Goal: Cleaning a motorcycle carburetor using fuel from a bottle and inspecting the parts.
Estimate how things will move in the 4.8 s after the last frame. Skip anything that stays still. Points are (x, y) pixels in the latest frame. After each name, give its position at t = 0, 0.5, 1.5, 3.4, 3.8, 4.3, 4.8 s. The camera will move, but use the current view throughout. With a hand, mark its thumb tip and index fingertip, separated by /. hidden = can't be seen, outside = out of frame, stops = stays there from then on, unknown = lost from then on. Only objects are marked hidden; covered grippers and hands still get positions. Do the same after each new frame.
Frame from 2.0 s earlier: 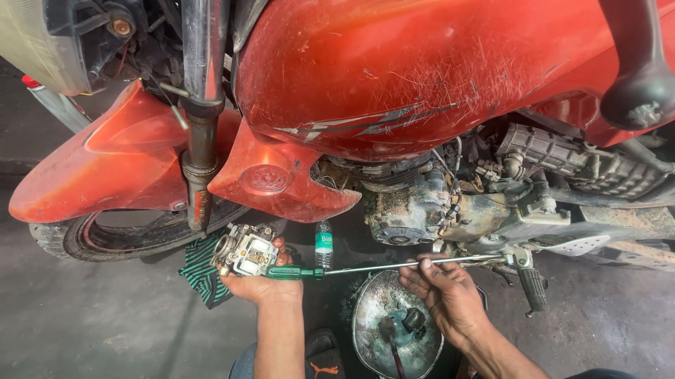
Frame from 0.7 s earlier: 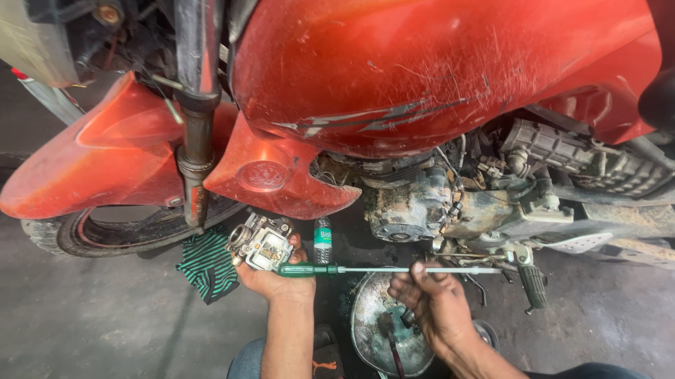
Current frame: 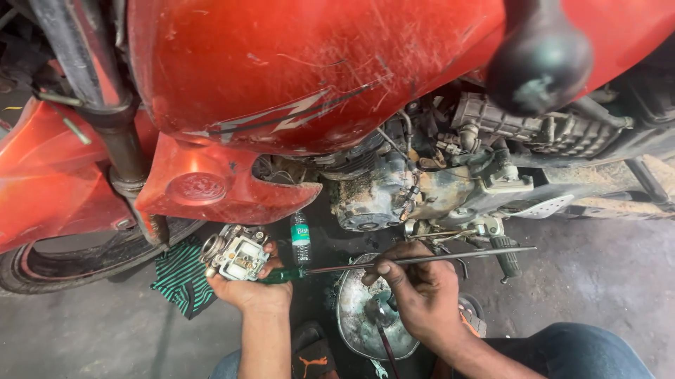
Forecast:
metal carburetor with white float: (237, 255) (243, 255) (225, 255) (161, 258) (160, 257) (164, 255) (167, 254)
long green-handled screwdriver: (395, 262) (383, 257) hidden (326, 299) (348, 287) (353, 295) (364, 292)
left hand: (210, 260)/(238, 229) (213, 260)/(240, 232) (183, 262)/(210, 242) (122, 273)/(142, 248) (117, 269)/(141, 245) (121, 267)/(146, 242) (122, 265)/(146, 242)
right hand: (380, 266)/(382, 265) (370, 264)/(368, 265) unknown

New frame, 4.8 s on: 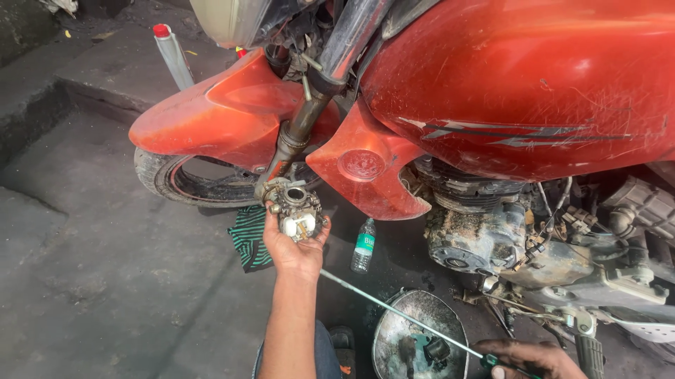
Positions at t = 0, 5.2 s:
left hand: (265, 203)/(286, 194) (279, 212)/(286, 216)

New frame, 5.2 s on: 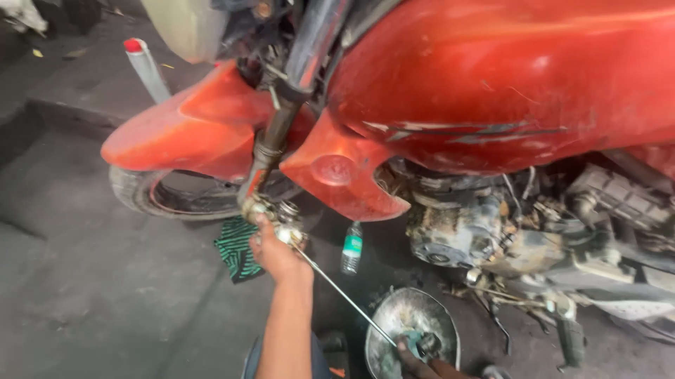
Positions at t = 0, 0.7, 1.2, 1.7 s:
metal carburetor with white float: (281, 223) (283, 217) (283, 217) (293, 232)
long green-handled screwdriver: hidden (372, 313) (376, 319) (420, 308)
left hand: (260, 213)/(268, 217) (256, 216)/(272, 209) (257, 214)/(273, 210) (273, 228)/(285, 220)

